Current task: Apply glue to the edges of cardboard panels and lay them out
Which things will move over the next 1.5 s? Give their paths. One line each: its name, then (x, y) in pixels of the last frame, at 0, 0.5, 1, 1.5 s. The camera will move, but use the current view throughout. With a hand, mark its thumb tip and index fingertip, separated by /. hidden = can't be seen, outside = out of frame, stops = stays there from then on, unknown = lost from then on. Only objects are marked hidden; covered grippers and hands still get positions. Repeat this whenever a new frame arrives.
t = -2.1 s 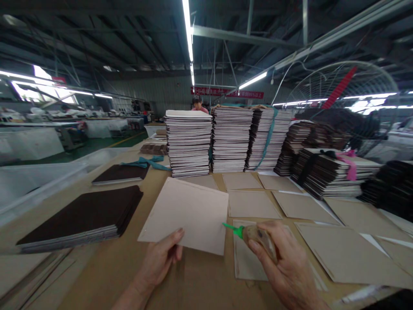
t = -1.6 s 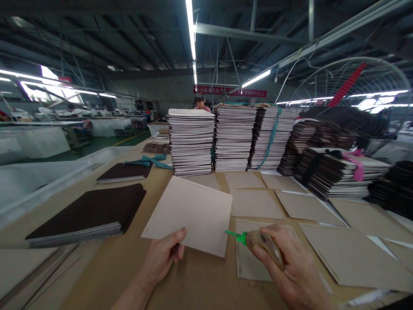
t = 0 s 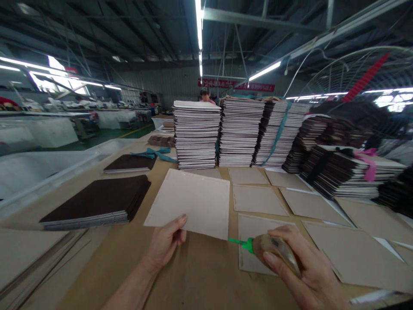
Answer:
glue bottle with green nozzle: (271, 251) (268, 238) (265, 243) (261, 245)
left hand: (187, 217)/(184, 230) (188, 220)/(184, 239) (189, 220)/(182, 244) (188, 220)/(183, 240)
right hand: (270, 253)/(269, 242) (267, 243)/(268, 230) (263, 245)/(262, 233) (261, 250)/(259, 238)

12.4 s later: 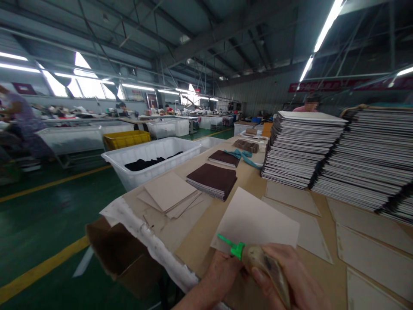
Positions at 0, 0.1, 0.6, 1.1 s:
glue bottle with green nozzle: (261, 265) (267, 257) (261, 262) (276, 245)
left hand: (250, 254)/(251, 260) (250, 255)/(252, 257) (250, 255)/(251, 258) (248, 252)/(249, 271)
right hand: (261, 266)/(263, 250) (261, 265)/(264, 249) (259, 265)/(263, 248) (270, 249)/(273, 232)

